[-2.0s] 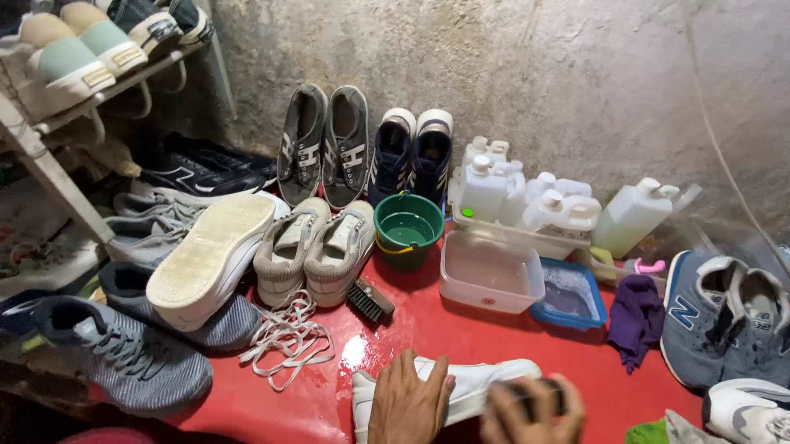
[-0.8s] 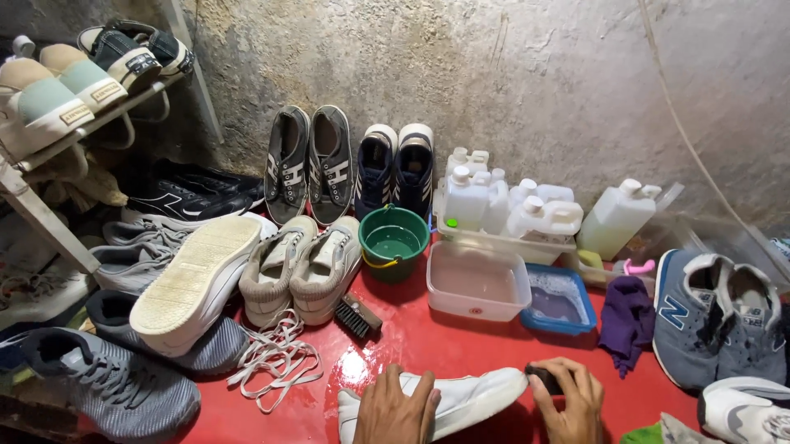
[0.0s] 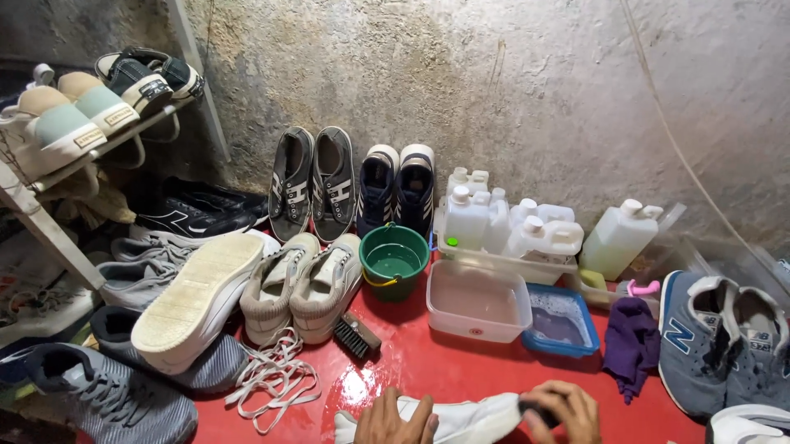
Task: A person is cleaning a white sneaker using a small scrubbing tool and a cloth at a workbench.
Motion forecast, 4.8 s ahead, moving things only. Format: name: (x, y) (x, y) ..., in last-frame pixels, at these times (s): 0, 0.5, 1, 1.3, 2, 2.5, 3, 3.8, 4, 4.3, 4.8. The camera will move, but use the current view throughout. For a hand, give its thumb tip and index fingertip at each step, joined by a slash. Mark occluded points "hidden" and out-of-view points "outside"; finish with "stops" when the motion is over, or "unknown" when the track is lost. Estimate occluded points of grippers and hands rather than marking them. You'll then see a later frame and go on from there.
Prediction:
black scrubbing brush: (544, 411) (543, 412) (536, 423) outside (515, 431) (503, 420) (490, 438) outside (515, 437) (503, 443) outside
left hand: (431, 412)/(420, 405) (433, 421)/(425, 402) (434, 420)/(431, 392) (433, 423)/(433, 393) (432, 422)/(424, 381) (427, 415)/(423, 382) (427, 420)/(424, 384) (426, 426)/(425, 389) stops
right hand: (528, 413)/(522, 399) (523, 422)/(519, 403) (498, 434)/(501, 413) outside/(456, 439) (475, 439)/(480, 417) (465, 435)/(471, 412) outside/(455, 428) (464, 440)/(470, 424) (476, 430)/(481, 419) (465, 443)/(468, 427) outside/(475, 432)

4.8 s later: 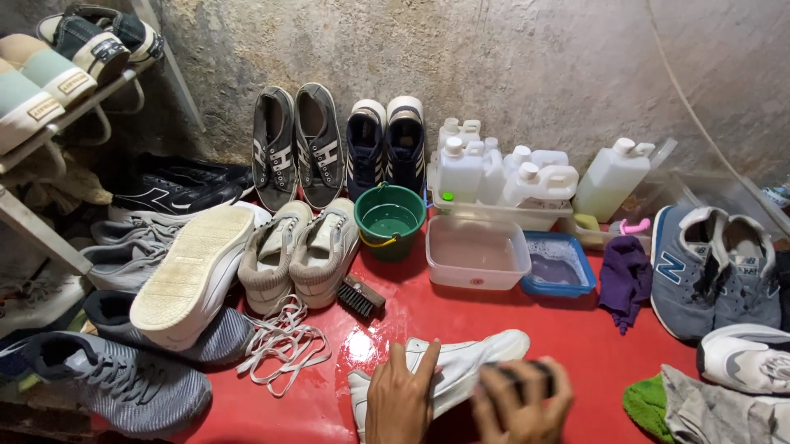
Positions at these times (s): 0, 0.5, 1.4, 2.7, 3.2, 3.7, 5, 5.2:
black scrubbing brush: (517, 382) (534, 369) (523, 365) (528, 364) (555, 339) (544, 361) (544, 357) (548, 341)
right hand: (479, 386)/(485, 370) (496, 371)/(498, 358) (488, 392)/(490, 370) (498, 386)/(496, 369) (534, 348)/(528, 338) (515, 374)/(515, 359) (510, 363)/(509, 351) (524, 344)/(520, 335)

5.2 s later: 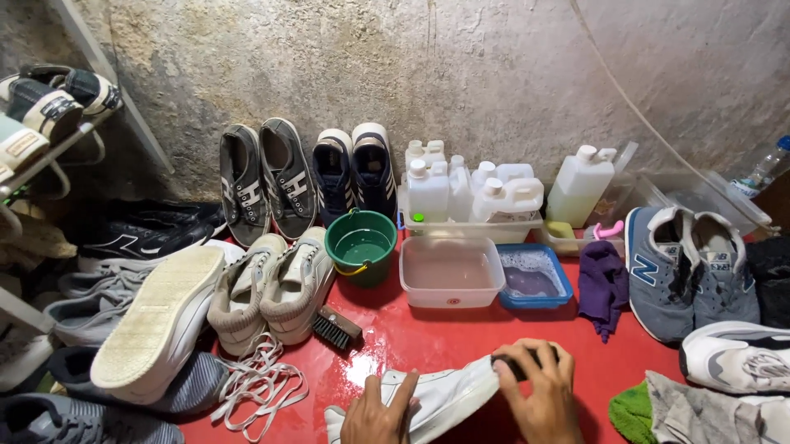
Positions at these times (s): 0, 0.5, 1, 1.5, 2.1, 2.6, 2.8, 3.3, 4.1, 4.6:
black scrubbing brush: (525, 361) (494, 396) (485, 407) (486, 423) (500, 414) (519, 390) (513, 401) (522, 382) (527, 365) (527, 373)
right hand: (500, 367)/(497, 356) (458, 410)/(459, 391) (451, 413)/(454, 400) (448, 430)/(452, 414) (460, 419)/(465, 403) (489, 397)/(489, 380) (477, 426)/(478, 404) (502, 398)/(498, 379) (519, 364)/(507, 365) (517, 374)/(507, 374)

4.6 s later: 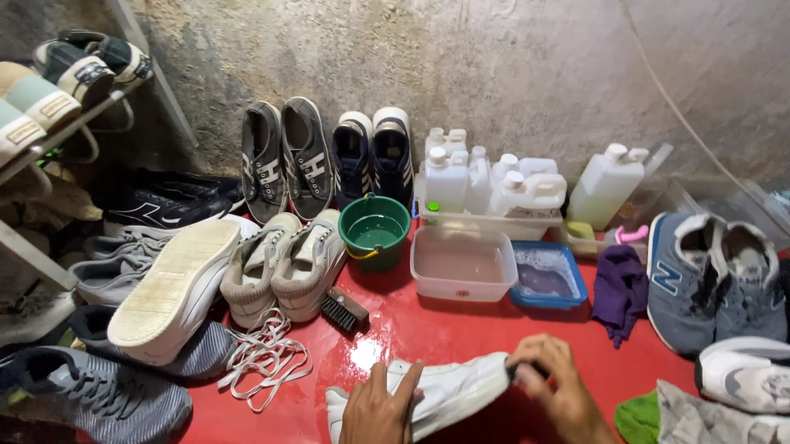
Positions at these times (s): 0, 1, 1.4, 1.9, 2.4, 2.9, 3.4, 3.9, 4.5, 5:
black scrubbing brush: (531, 369) (520, 373) (538, 355) (536, 352) (525, 365) (497, 387) (487, 401) (480, 407) (462, 414) (484, 404)
right hand: (520, 369)/(510, 369) (496, 386)/(497, 374) (523, 352)/(524, 349) (520, 350)/(518, 349) (505, 368)/(504, 369) (463, 402)/(474, 381) (445, 403)/(460, 389) (443, 404)/(452, 400) (425, 413)/(433, 412) (448, 411)/(462, 394)

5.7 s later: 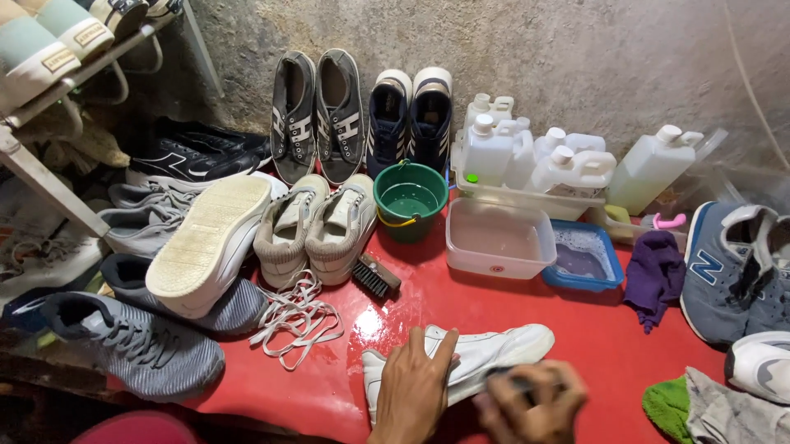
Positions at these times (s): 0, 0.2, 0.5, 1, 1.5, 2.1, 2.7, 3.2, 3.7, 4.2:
black scrubbing brush: (521, 387) (505, 397) (523, 385) (503, 395) (500, 402) (492, 401) (539, 379) (536, 384) (518, 398) (492, 406)
right hand: (482, 395)/(493, 383) (463, 407)/(474, 397) (481, 390)/(494, 382) (462, 402)/(472, 393) (457, 413)/(469, 399) (463, 407)/(472, 394) (497, 376)/(506, 366) (487, 385)/(492, 385) (475, 401)/(485, 393) (454, 410)/(459, 401)

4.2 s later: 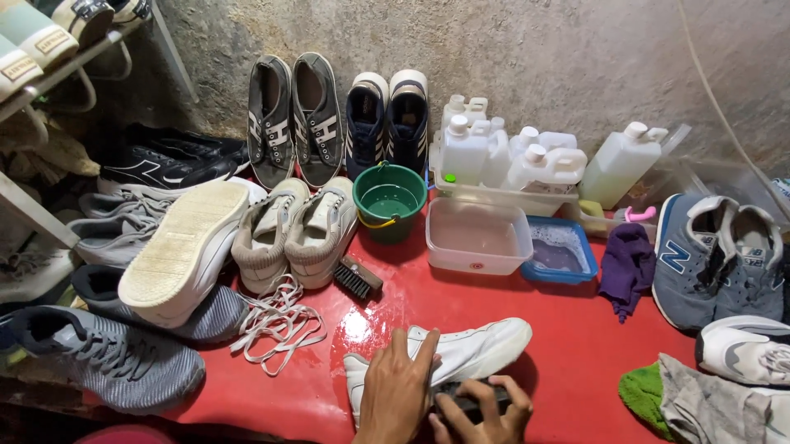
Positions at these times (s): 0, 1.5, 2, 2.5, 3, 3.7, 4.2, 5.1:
black scrubbing brush: (472, 401) (555, 332) (546, 334) (543, 333) (542, 331) (524, 356) (506, 366) (482, 384)
left hand: (436, 359)/(434, 330) (436, 359)/(432, 331) (438, 347)/(431, 330) (434, 349)/(433, 330) (428, 350)/(432, 331) (437, 358)/(435, 329) (434, 360)/(432, 322) (425, 376)/(437, 331)
right hand: (435, 407)/(440, 397) (533, 332)/(532, 327) (524, 337)/(524, 326) (525, 335)/(523, 328) (524, 333)/(521, 329) (486, 363)/(491, 351) (466, 377)/(475, 360) (442, 389)/(454, 381)

